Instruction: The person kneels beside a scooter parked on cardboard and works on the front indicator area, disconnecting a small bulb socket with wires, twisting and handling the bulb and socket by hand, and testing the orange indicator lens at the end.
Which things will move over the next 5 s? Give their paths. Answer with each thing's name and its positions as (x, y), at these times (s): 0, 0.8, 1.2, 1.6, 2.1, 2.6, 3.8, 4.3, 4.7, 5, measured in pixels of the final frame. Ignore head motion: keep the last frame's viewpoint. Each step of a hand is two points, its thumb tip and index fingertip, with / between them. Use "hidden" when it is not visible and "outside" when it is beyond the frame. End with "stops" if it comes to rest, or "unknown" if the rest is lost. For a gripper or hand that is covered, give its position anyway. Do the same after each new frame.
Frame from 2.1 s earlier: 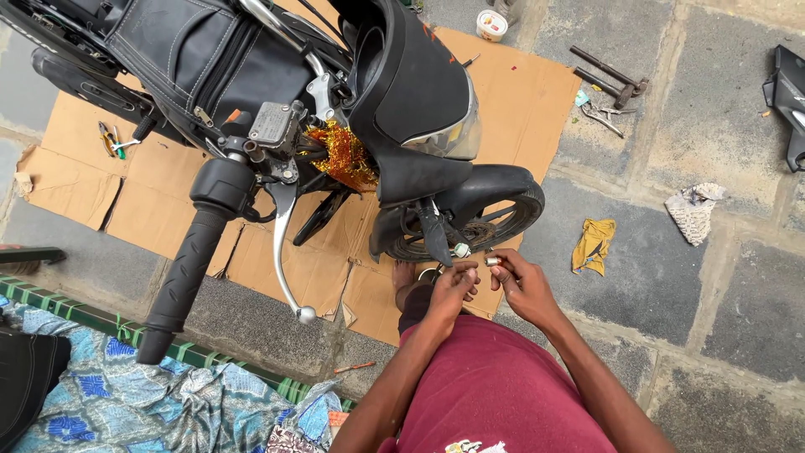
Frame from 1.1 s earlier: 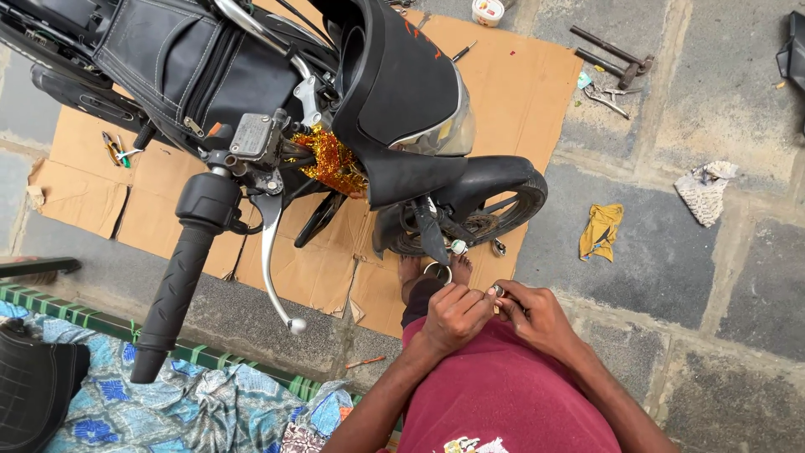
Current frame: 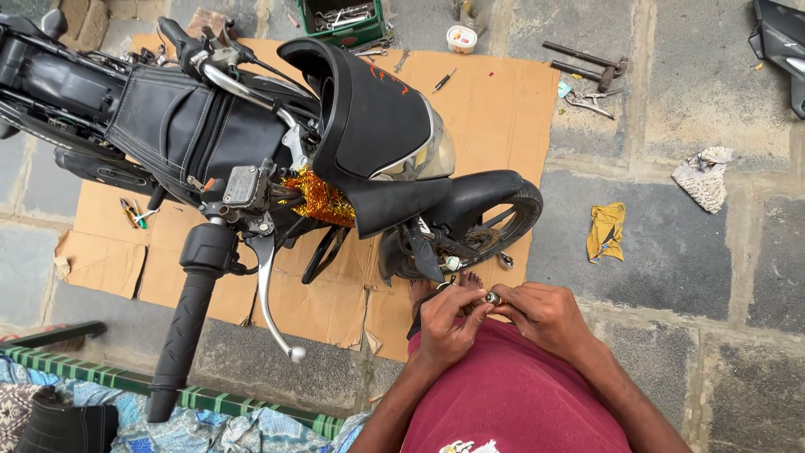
small amber indicator bulb with metal base: (493, 298) (536, 328) (554, 319) (532, 345) (491, 363) (461, 359) (454, 359) (456, 358) (459, 346) (467, 343)
left hand: (491, 306)/(483, 291) (527, 322)/(513, 325) (543, 326)/(530, 317) (523, 349)/(534, 329) (484, 376)/(483, 354) (452, 378)/(446, 354) (446, 375)/(439, 355) (449, 375)/(442, 354) (449, 360)/(443, 336) (440, 352)/(437, 328)
right hand: (498, 311)/(497, 288) (528, 349)/(535, 317) (545, 338)/(546, 311) (528, 362)/(535, 331) (504, 369)/(494, 343) (479, 359)/(468, 336) (469, 358)/(463, 338) (475, 359)/(467, 338) (473, 354)/(468, 334) (475, 352)/(469, 332)

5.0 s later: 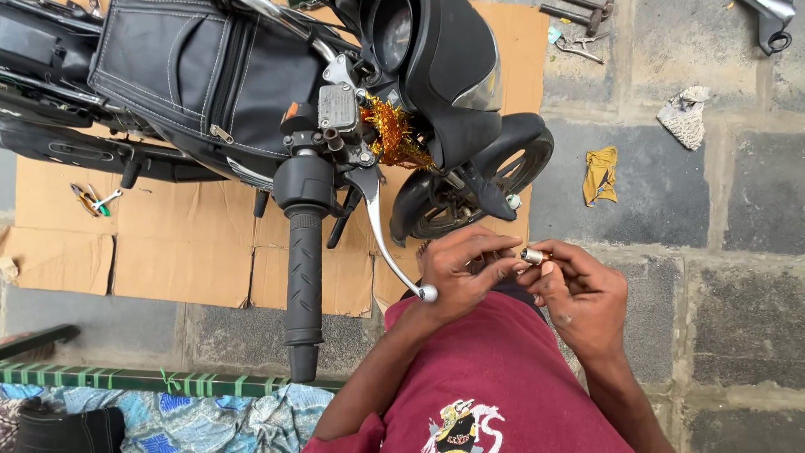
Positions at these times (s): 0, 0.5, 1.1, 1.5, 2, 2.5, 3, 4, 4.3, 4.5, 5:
small amber indicator bulb with metal base: (535, 257) (544, 255) (461, 233) (425, 239) (450, 254) (442, 258) (442, 267) (549, 285) (521, 297) (517, 291) (511, 283)
white bulb socket with wires: (513, 201) (513, 201) (513, 201) (513, 201) (513, 201) (513, 201) (513, 201) (513, 201) (513, 201) (513, 201) (455, 269)
left hand: (520, 262)/(515, 237) (465, 253)/(465, 240) (389, 275)/(377, 260) (345, 278)/(339, 268) (326, 341)/(316, 338) (306, 426)/(300, 434) (322, 384)/(313, 388) (368, 328)/(351, 314) (398, 315)/(390, 304) (414, 310)/(410, 303) (472, 293)/(472, 261)
right hand: (545, 263)/(534, 247) (552, 257)/(542, 245) (466, 233)/(461, 221) (428, 243)/(423, 225) (453, 257)/(450, 250) (447, 260)/(445, 254) (443, 269)/(443, 261) (551, 286)/(550, 275) (524, 299)/(523, 285) (523, 299)/(522, 286) (519, 286)/(514, 281)

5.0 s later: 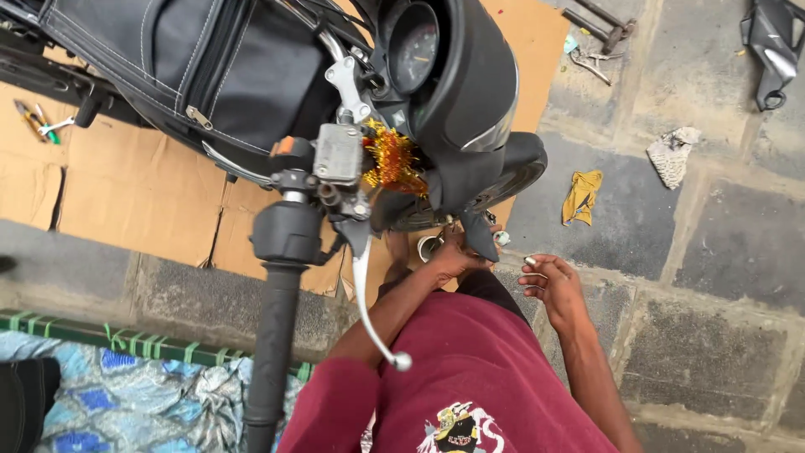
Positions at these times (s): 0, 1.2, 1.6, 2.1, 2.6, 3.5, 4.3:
small amber indicator bulb with metal base: (531, 262) (517, 230) (524, 231) (527, 232) (526, 229) (512, 233) (515, 231)
white bulb socket with wires: (502, 238) (510, 226) (517, 229) (524, 229) (514, 227) stops
left hand: (493, 264)/(498, 234) (497, 229)/(497, 215) (505, 231)/(503, 216) (510, 232)/(508, 216) (506, 231)/(499, 216) stops
right hand: (538, 266)/(533, 260) (527, 238)/(523, 231) (537, 230)/(530, 228) (539, 230)/(532, 231) (534, 226)/(527, 228) (523, 228)/(520, 231) (525, 227)/(517, 230)

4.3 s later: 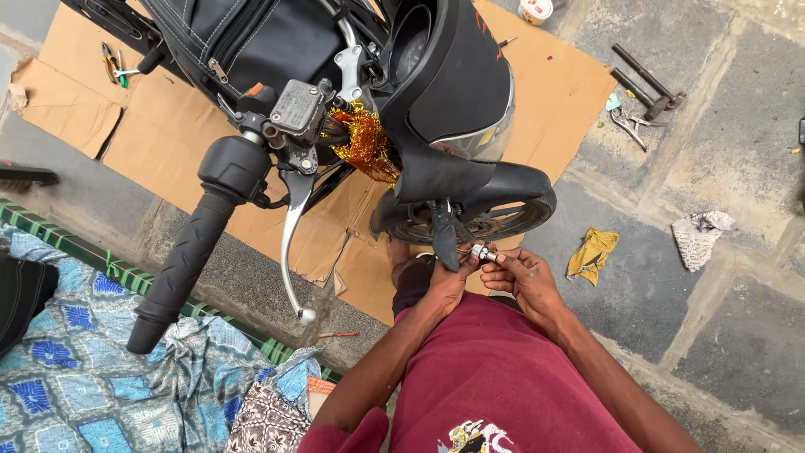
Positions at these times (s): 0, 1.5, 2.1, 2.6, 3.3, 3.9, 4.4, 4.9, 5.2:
right hand: (502, 255)/(495, 256) (500, 257)/(491, 257) (496, 262)/(491, 259) (498, 260)/(490, 260) (494, 258)/(488, 252) (487, 271)/(496, 262) stops

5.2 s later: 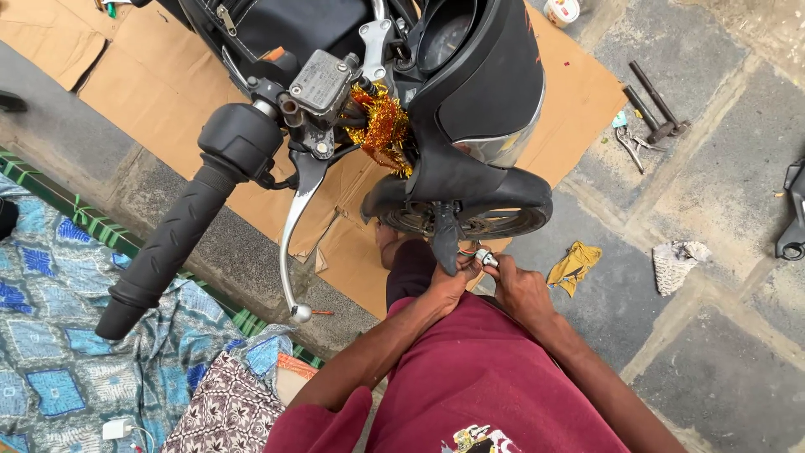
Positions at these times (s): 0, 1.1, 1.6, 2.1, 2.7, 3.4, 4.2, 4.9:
small amber indicator bulb with metal base: (492, 262) (494, 267) hidden hidden hidden (498, 287) (488, 285) (500, 286)
white bulb socket with wires: (483, 257) (480, 263) hidden hidden hidden (474, 279) (473, 278) (486, 278)
right hand: (490, 267)/(499, 259) (489, 277)/(499, 261) (480, 276)/(484, 269) (479, 267)/(496, 269) (482, 279)/(486, 281) (510, 290)/(487, 287) (499, 284)/(489, 293) (512, 277)/(487, 293)

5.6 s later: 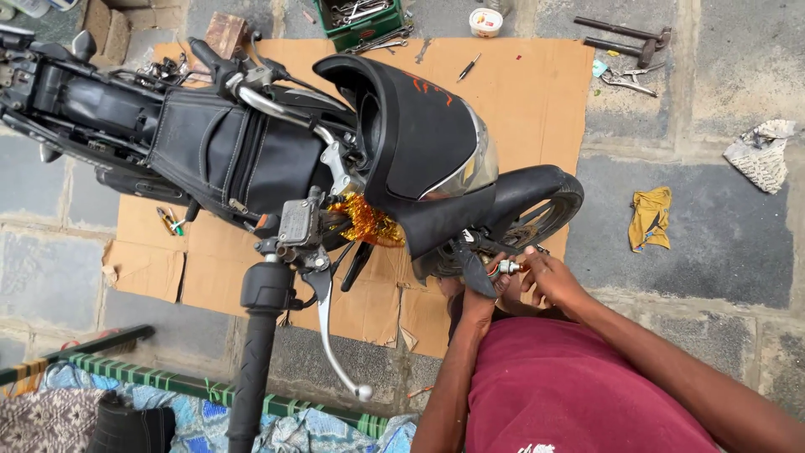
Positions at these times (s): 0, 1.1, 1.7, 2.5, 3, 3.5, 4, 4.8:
small amber indicator bulb with metal base: (517, 267) (521, 252) (521, 252) (521, 252) (515, 240) (506, 240) stops
white bulb socket with wires: (506, 266) (513, 250) (513, 250) (513, 250) (508, 238) (499, 241) (494, 243) (499, 246)
left hand: (509, 276)/(504, 259) (268, 89)/(241, 81) (226, 79)/(209, 77) (218, 78)/(193, 65) (219, 84)/(187, 68) (222, 86)/(189, 69) (223, 82)/(189, 63) (215, 93)/(211, 84)
right hand: (527, 248)/(517, 265) (523, 291)/(529, 296) (529, 307)/(535, 316) (517, 271)/(525, 270) (498, 244)/(513, 225) (485, 244)/(504, 226) (483, 245)/(496, 229) (480, 253)/(491, 239)

